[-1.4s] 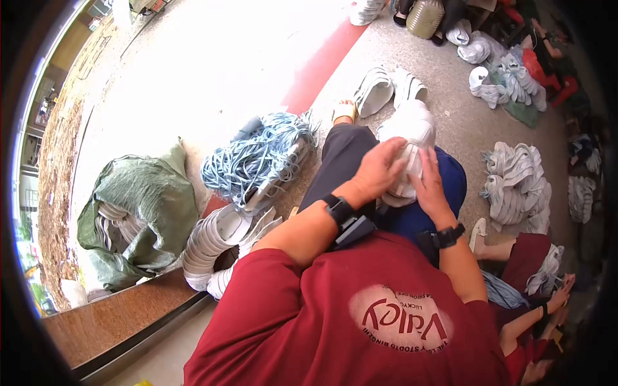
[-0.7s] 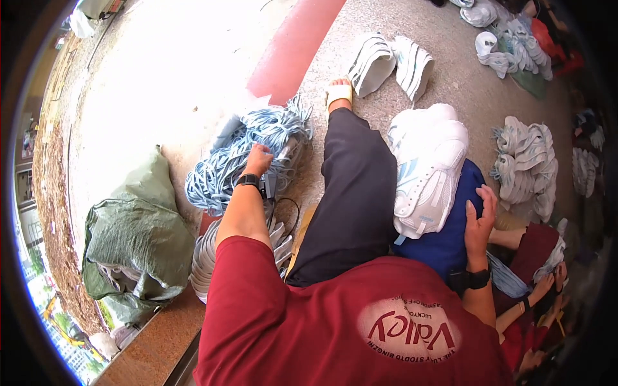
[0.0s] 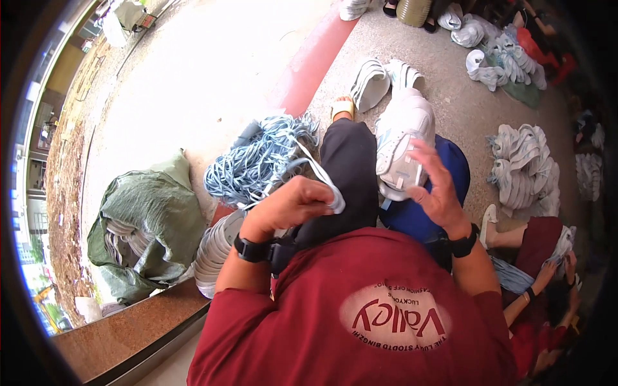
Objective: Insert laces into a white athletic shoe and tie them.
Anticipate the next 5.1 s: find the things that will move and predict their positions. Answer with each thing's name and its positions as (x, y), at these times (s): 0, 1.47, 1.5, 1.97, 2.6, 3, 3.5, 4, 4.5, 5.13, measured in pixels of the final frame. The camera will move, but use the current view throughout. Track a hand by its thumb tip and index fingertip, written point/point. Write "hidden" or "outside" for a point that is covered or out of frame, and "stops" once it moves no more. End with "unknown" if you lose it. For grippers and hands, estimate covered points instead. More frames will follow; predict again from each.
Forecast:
light blue shoelace: (321, 176) (379, 196) (376, 199) (411, 193) (414, 150) (402, 139) (397, 140) (399, 140) (405, 141) (406, 140)
left hand: (328, 213)/(325, 210) (201, 154)/(203, 157) (204, 153)/(205, 154) (401, 196)/(398, 193) (416, 156)/(410, 154) (396, 142)/(396, 146) (391, 139)/(387, 145) (394, 139)/(388, 138) (396, 134)/(394, 133) (375, 143)/(377, 134)
right hand: (406, 190)/(413, 156) (485, 220)/(482, 221) (483, 218)/(480, 220) (421, 200)/(423, 202) (408, 153)/(411, 159) (407, 139)/(410, 142) (402, 141)/(410, 142) (405, 138)/(409, 139) (412, 148)/(410, 139) (436, 152)/(435, 149)

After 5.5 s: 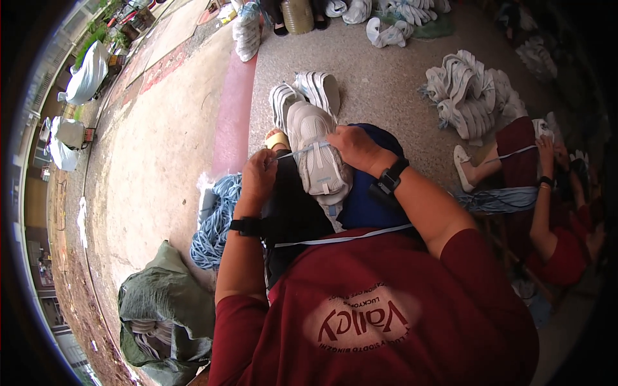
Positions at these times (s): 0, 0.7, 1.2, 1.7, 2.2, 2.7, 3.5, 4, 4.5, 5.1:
light blue shoelace: (309, 148) (318, 144) (319, 141) (321, 149) (322, 145) (320, 143) (322, 144) (325, 135) (316, 152) (311, 157)
left hand: (273, 161)/(272, 155) (135, 288)/(135, 284) (194, 267)/(197, 274) (314, 170)/(315, 176) (317, 162)/(321, 156) (315, 163)/(320, 155) (321, 166)/(322, 159) (323, 150)/(319, 146) (318, 169)/(311, 171) (317, 187)/(314, 182)
right hand: (340, 142)/(337, 142) (493, 232)/(498, 230) (478, 210)/(477, 217) (350, 154)/(350, 155) (328, 134)/(334, 139) (321, 134)/(330, 132) (331, 139)/(332, 141) (330, 143)/(329, 141) (327, 161)/(324, 158) (308, 189)/(316, 189)

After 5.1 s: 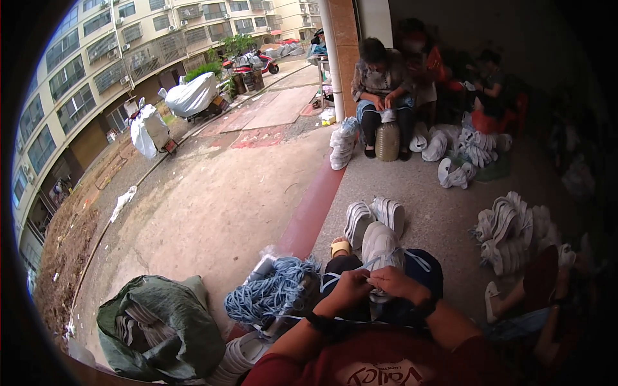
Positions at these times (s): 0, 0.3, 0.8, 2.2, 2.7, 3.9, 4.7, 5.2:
light blue shoelace: (379, 262) (368, 270) (363, 268) (388, 253) (384, 251) (386, 257) (416, 266) (396, 266)
left hand: (374, 285)/(373, 281) (353, 280)/(352, 281) (334, 289)/(332, 290) (375, 251)/(375, 249) (377, 254)/(374, 254) (371, 259)/(370, 257) (409, 276)/(409, 274) (422, 277)/(421, 273)
right hand: (369, 283)/(374, 286) (373, 269)/(377, 277) (383, 251)/(385, 259) (386, 258)/(383, 253) (380, 252)/(384, 256) (363, 303)/(372, 306) (435, 264)/(427, 280) (429, 262)/(411, 262)

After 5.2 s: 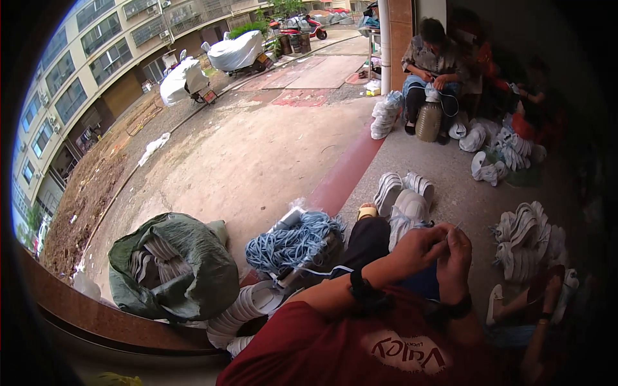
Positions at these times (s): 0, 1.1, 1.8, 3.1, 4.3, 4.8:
stack of white shoe uppers: (408, 218) (408, 218) (411, 231) (406, 223) (407, 224) (406, 228)
light blue shoelace: (426, 227) (438, 238) (467, 205) (407, 237) (403, 243) (412, 252)
left hand: (447, 243)/(446, 239) (425, 247)/(418, 242) (417, 227)/(418, 208) (424, 255)/(416, 257) (422, 264)/(414, 261) (427, 272)/(408, 279)
right hand: (456, 229)/(440, 226) (476, 215)/(460, 232) (470, 116)/(463, 141) (418, 226)/(423, 221) (404, 219)/(407, 218) (405, 211)/(408, 216)

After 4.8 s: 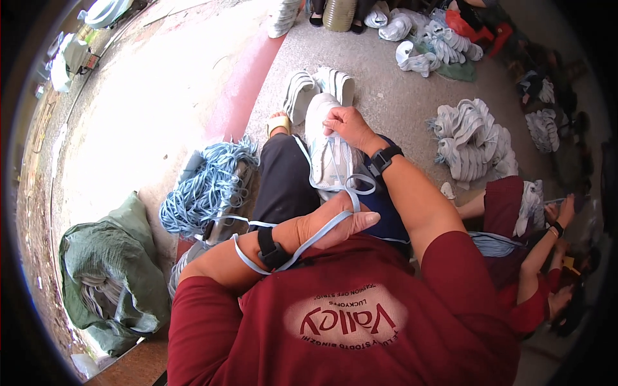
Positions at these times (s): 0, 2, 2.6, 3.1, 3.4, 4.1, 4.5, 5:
light blue shoelace: (346, 183) (345, 147) (335, 142) stops
left hand: (376, 222)/(350, 229) (142, 198)/(159, 216) (284, 164)/(283, 154) (182, 221)/(182, 218) (160, 274)/(161, 274) (203, 216)/(206, 221) (313, 163)/(306, 166) (309, 149)/(302, 154)
right hand: (324, 122)/(329, 128) (445, 179)/(442, 187) (365, 161)/(363, 152) (447, 233)/(445, 236) (447, 287)/(443, 290) (442, 232)/(441, 235) (359, 168)/(362, 167) (354, 135)/(352, 138)

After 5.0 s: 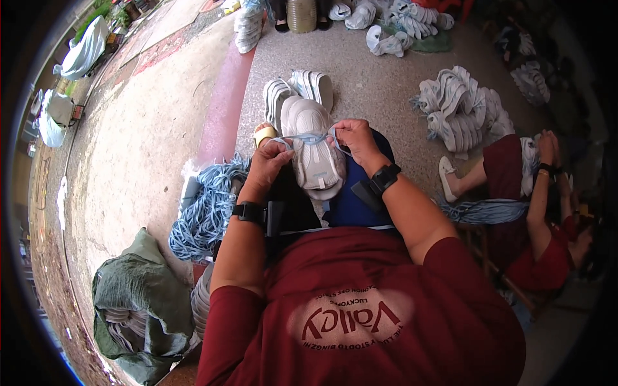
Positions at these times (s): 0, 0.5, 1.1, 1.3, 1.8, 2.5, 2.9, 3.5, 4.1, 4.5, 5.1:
light blue shoelace: (312, 138) (310, 138) (310, 137) (310, 139) (312, 137) (311, 137) (306, 140) (312, 138) (333, 136) (305, 143) (312, 142)
left hand: (291, 154)/(285, 160) (291, 155)/(285, 161) (291, 144)/(292, 148) (292, 141)/(294, 145) (295, 141)/(291, 144) (299, 141)/(293, 143) (304, 150)/(298, 151) (291, 153)/(292, 150) (318, 143)/(315, 144) (177, 271)/(174, 273) (276, 154)/(275, 145)
right hand: (331, 131)/(330, 134) (329, 133)/(332, 134) (326, 129)/(329, 134) (324, 143)/(330, 139) (331, 141)/(328, 134) (327, 143)/(326, 138) (310, 147)/(308, 146) (322, 166)/(323, 169) (345, 165)/(345, 173) (443, 217)/(444, 214) (336, 142)/(333, 129)

